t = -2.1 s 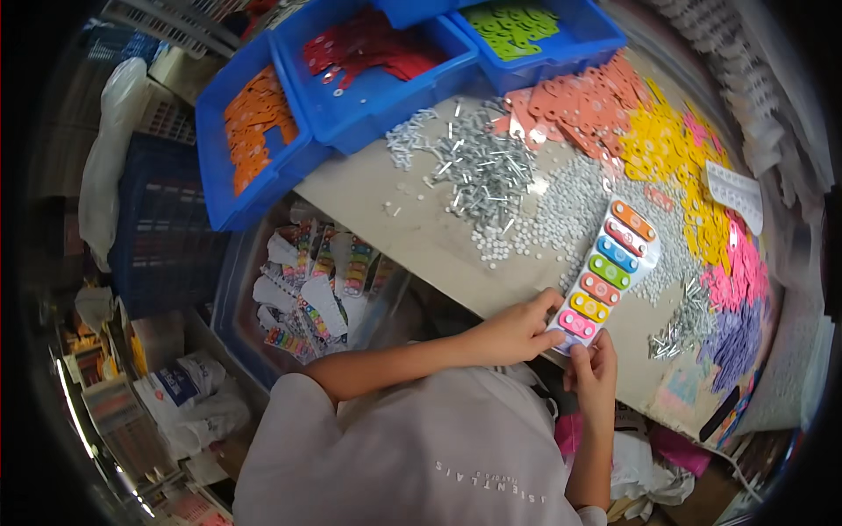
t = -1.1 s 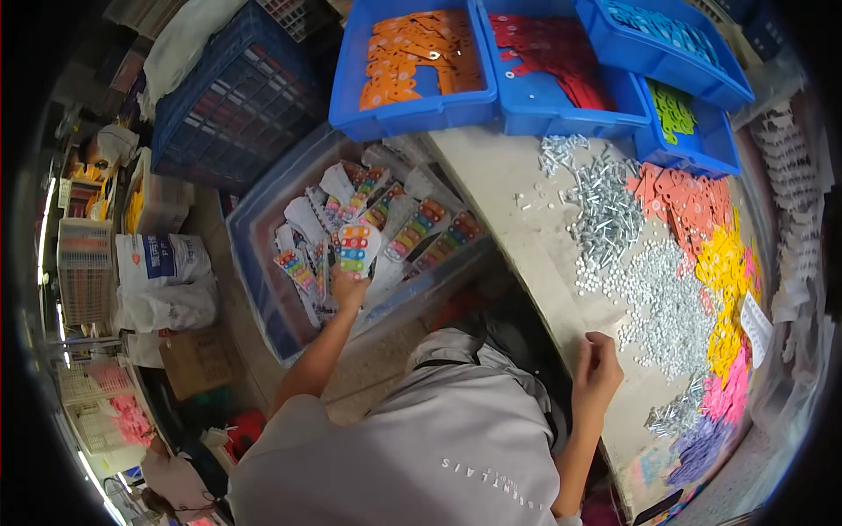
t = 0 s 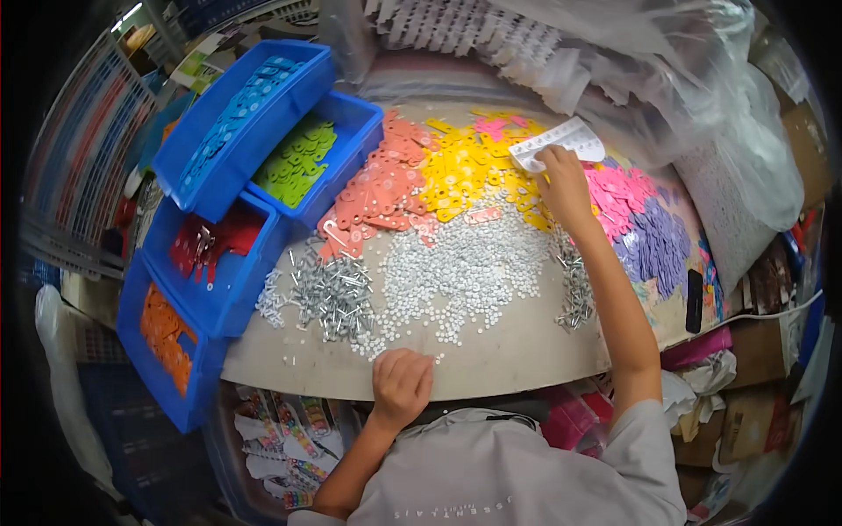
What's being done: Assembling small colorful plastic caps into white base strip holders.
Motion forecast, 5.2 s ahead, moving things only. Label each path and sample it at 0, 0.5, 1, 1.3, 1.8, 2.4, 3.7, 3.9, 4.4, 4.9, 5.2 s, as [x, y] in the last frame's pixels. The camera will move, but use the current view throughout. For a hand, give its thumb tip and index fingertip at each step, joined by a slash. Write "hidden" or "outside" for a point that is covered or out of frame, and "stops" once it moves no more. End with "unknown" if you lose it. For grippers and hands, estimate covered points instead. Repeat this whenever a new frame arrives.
white plastic base strip: [558, 143] [558, 136] [485, 316] [483, 307] stops
silver metal pin: hidden hidden hidden hidden hidden hidden hidden hidden hidden [508, 281] [478, 280]
left hand: [427, 365]/[429, 361] [416, 359]/[417, 354] [429, 341]/[428, 319] [427, 342]/[430, 329] [420, 340]/[422, 333] [366, 302]/[364, 294] [470, 264]/[467, 260] [476, 262]/[475, 258] [475, 277]/[471, 272] [351, 270]/[348, 264] [352, 264]/[349, 257]
right hand: [542, 174]/[540, 155] [541, 198]/[539, 178] [504, 388]/[498, 380] [501, 386]/[487, 372] [559, 259]/[563, 251] [547, 277]/[548, 267] [564, 261]/[568, 257] [563, 264]/[567, 259] [567, 264]/[572, 261] [531, 280]/[528, 270] [485, 294]/[482, 279]

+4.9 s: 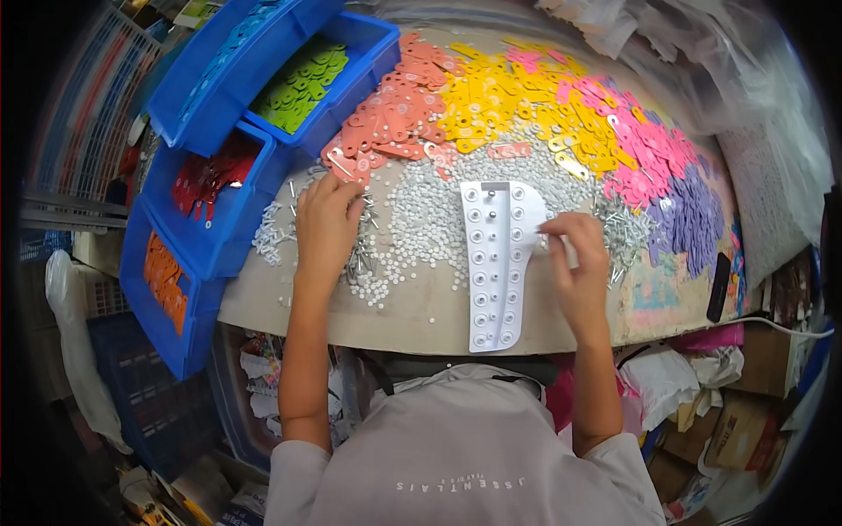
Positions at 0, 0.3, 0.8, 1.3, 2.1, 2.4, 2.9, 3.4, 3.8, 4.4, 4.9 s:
silver metal pin: [537, 231] [502, 225] hidden hidden [495, 234] stops
silver metal pin: hidden hidden [475, 243] [483, 247] [495, 255] stops
silver metal pin: hidden hidden hidden hidden [545, 257] [504, 267] [494, 275] stops
left hand: [361, 202]/[357, 195] [361, 195]/[358, 187] [466, 246]/[460, 233] [495, 255]/[494, 249] [344, 216]/[343, 208] [341, 216]/[339, 211] [340, 217]/[339, 213] [487, 297]/[495, 286] [497, 308]/[499, 298] [377, 276]/[368, 275] [379, 276]/[373, 275]
right hand: [561, 234]/[559, 221] [508, 242]/[507, 224] [518, 246]/[513, 231] [606, 249]/[610, 245] [561, 257]/[557, 252] [509, 273]/[514, 262] [538, 277]/[538, 267] [587, 275]/[588, 268] [568, 285]/[571, 279] [509, 319]/[511, 315] [509, 323]/[506, 316]

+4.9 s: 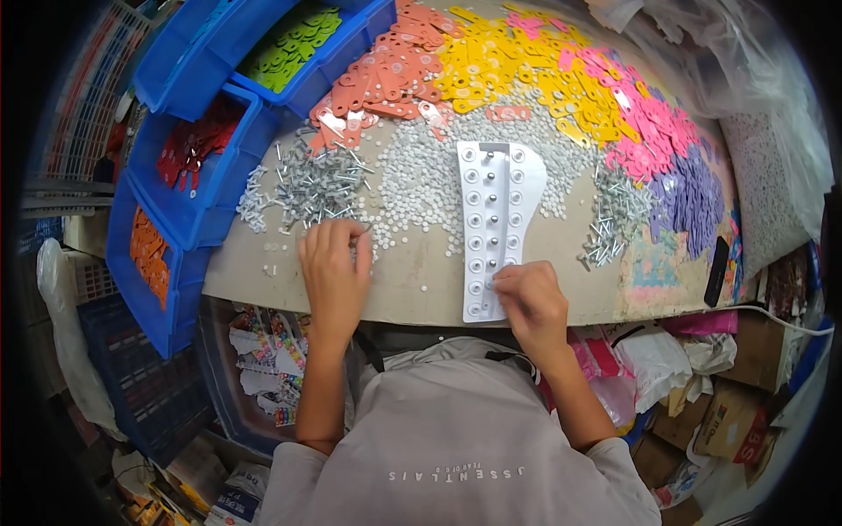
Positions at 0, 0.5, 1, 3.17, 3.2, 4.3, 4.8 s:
left hand: [368, 241]/[362, 239] [475, 309]/[481, 299] [477, 321]/[486, 308] [469, 159]/[464, 151] [468, 160]/[463, 152] [534, 93]/[532, 90] [467, 183]/[468, 175]
right hand: [505, 292]/[503, 285] [519, 280]/[511, 272] [515, 281]/[509, 272] [521, 163]/[524, 158] [521, 163]/[523, 158] [570, 123]/[575, 123] [524, 182]/[525, 177]

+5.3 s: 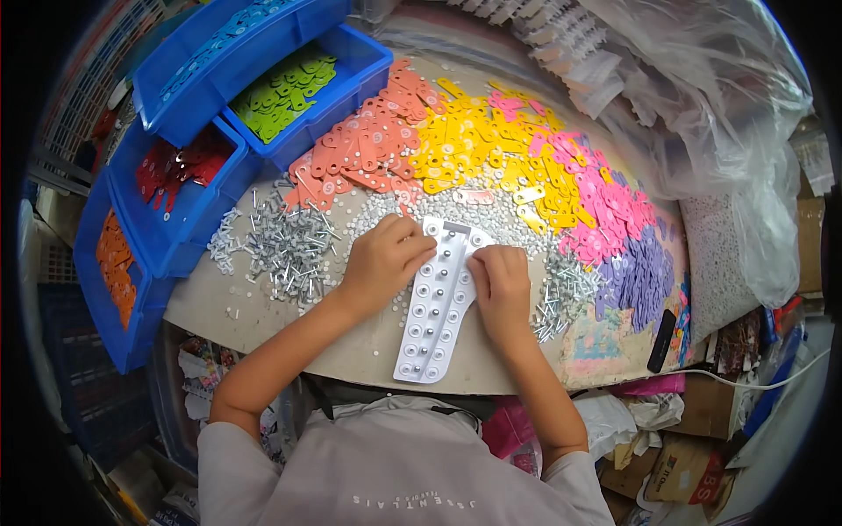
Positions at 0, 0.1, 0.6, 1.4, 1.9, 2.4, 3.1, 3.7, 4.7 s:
left hand: [428, 254]/[427, 246] [427, 258]/[427, 249] [428, 257]/[430, 249] [497, 170]/[495, 166] [425, 272]/[427, 266] [425, 275]/[421, 268] [398, 283]/[403, 272] [401, 277]/[405, 269] [408, 290]/[414, 277]
right hand: [473, 263]/[479, 257] [473, 263]/[478, 257] [476, 266]/[476, 257] [527, 183]/[530, 180] [475, 286]/[478, 280] [467, 283]/[470, 278] [519, 190]/[519, 176] [520, 189]/[522, 180] [528, 167]/[527, 155]

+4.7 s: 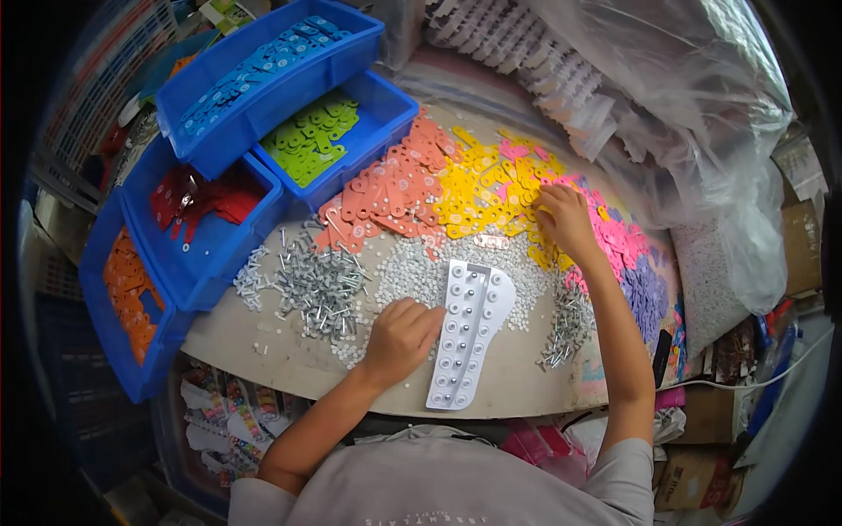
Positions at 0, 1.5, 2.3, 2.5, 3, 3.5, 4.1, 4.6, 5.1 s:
left hand: [436, 325]/[442, 313] [449, 341]/[454, 330] [439, 325]/[442, 318] [439, 324]/[441, 317] [431, 317]/[432, 311] [427, 311]/[429, 306] [426, 312]/[428, 308] [409, 303]/[414, 298] [369, 377]/[370, 369]
right hand: [537, 210]/[537, 198] [436, 214]/[438, 175] [499, 212]/[500, 196] [539, 222]/[538, 208] [471, 221]/[470, 200] [511, 223]/[511, 212] [474, 222]/[476, 215] [516, 231]/[520, 228] [758, 216]/[766, 214]

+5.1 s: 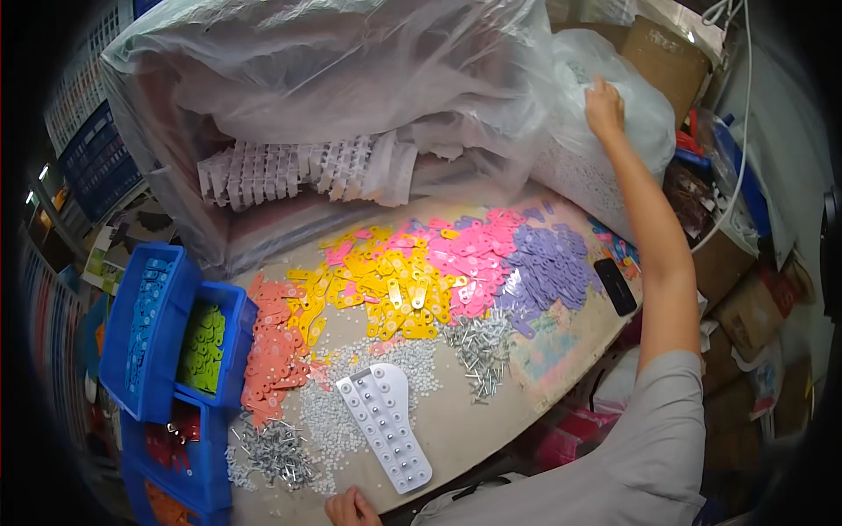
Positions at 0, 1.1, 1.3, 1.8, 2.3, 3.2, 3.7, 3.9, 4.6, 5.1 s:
handful of small white caps: hidden hidden hidden hidden hidden hidden hidden hidden [620, 53] [464, 146]
right hand: [583, 88]/[589, 77] [578, 61]/[581, 64] [575, 69]/[577, 71] [587, 87]/[587, 86] [578, 74]/[579, 68] [562, 43]/[561, 36] [519, 73]/[518, 66] [512, 83]/[511, 74] [603, 54]/[608, 53] [447, 135]/[448, 131]

